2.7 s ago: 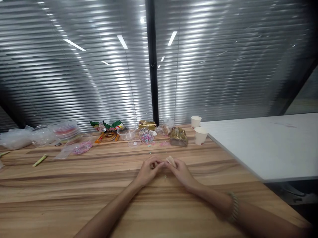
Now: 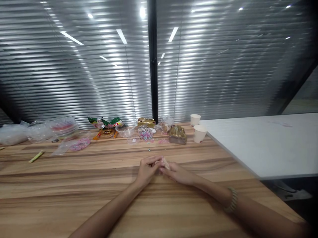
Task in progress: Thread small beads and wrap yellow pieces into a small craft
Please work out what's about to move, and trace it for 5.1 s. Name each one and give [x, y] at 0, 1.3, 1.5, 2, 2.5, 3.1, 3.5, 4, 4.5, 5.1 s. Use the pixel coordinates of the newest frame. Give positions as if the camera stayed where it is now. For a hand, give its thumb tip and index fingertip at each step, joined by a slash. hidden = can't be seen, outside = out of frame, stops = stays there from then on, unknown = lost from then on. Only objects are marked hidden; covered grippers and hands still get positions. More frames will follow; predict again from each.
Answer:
pale yellow rolled craft piece: [165, 163] [163, 161] [165, 158] [166, 157] [162, 164] [162, 165] [160, 167] [169, 160] [173, 157] [173, 154]
left hand: [163, 162]/[164, 158] [164, 162]/[164, 164] [163, 160]/[165, 165] [165, 164]/[167, 169] [161, 160]/[161, 164] [161, 158]/[162, 164] [157, 155]/[156, 154] [163, 162]/[163, 162] [158, 158]/[157, 154] [157, 162]/[160, 161]
right hand: [161, 169]/[159, 173] [168, 164]/[165, 167] [169, 160]/[167, 165] [169, 158]/[168, 164] [166, 166]/[162, 169] [166, 167]/[164, 170] [164, 169]/[163, 171] [167, 161]/[167, 159] [171, 151]/[171, 160] [169, 155]/[171, 159]

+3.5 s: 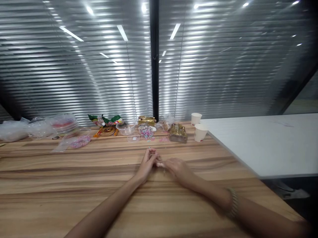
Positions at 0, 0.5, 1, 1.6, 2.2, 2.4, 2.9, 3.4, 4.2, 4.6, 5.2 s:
pale yellow rolled craft piece: [161, 165] [170, 159] [174, 156] [174, 152] [171, 157] [171, 157] [171, 158] [172, 157] stops
left hand: [158, 153]/[157, 152] [164, 160]/[163, 160] [159, 156]/[158, 152] [158, 160]/[161, 159] [161, 158]/[164, 157] [162, 160]/[165, 157] [164, 162]/[164, 155] [165, 161]/[166, 157] [162, 162]/[164, 163] [166, 165]/[167, 167] [163, 159]/[165, 156]
right hand: [164, 167]/[163, 169] [167, 160]/[167, 157] [172, 150]/[172, 159] [170, 154]/[171, 157] [165, 161]/[169, 162] [164, 163]/[167, 163] [165, 163]/[166, 164] [166, 160]/[169, 162] [166, 160]/[169, 162] [167, 158]/[170, 160] [167, 157]/[167, 161]

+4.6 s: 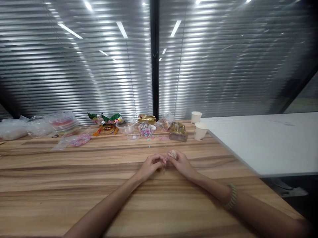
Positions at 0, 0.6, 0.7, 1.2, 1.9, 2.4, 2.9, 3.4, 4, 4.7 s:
pale yellow rolled craft piece: [173, 154] [170, 154] [172, 154] [166, 159] [164, 159] [163, 157] [164, 157] [167, 152] [165, 157] [161, 160]
left hand: [166, 163]/[167, 166] [163, 157]/[165, 155] [162, 157]/[165, 155] [165, 162]/[168, 157] [162, 157]/[163, 156] [163, 158]/[162, 152] [165, 161]/[166, 157] [168, 163]/[173, 163] [163, 157]/[163, 163] [160, 156]/[160, 159]
right hand: [167, 156]/[169, 158] [167, 156]/[167, 159] [168, 154]/[167, 160] [164, 163]/[161, 162] [165, 162]/[160, 157] [168, 160]/[162, 158] [167, 160]/[162, 160] [170, 153]/[170, 159] [168, 158]/[166, 163] [165, 163]/[160, 163]

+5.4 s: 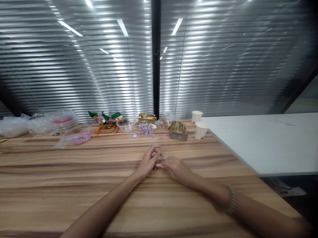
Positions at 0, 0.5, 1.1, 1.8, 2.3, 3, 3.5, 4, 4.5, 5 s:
pale yellow rolled craft piece: [160, 165] [163, 157] [166, 155] stops
right hand: [163, 166]/[160, 167] [166, 160]/[160, 158] [167, 157]/[164, 154] [168, 156]/[165, 154] [168, 156]/[165, 154] [168, 156]/[165, 154] [168, 157]/[165, 154] [168, 156]/[165, 154] stops

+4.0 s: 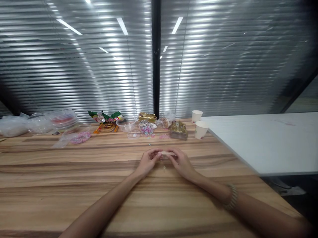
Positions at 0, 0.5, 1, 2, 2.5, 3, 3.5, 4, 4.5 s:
left hand: [162, 154]/[163, 151] [161, 154]/[163, 152] [159, 151]/[161, 152] [157, 149]/[158, 151] stops
right hand: [169, 155]/[165, 154] [169, 155]/[165, 153] [168, 155]/[166, 151] [170, 150]/[168, 153] stops

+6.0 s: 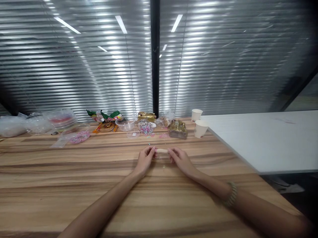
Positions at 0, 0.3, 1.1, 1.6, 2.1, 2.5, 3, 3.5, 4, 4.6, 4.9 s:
left hand: [156, 148]/[158, 150] [156, 149]/[158, 150] [156, 148]/[158, 150] [156, 149]/[158, 150] [156, 149]/[158, 150] [156, 148]/[158, 150] [158, 151]/[158, 149] [160, 154]/[159, 151] [160, 152]/[159, 151] [160, 153]/[159, 152] [162, 155]/[161, 150]

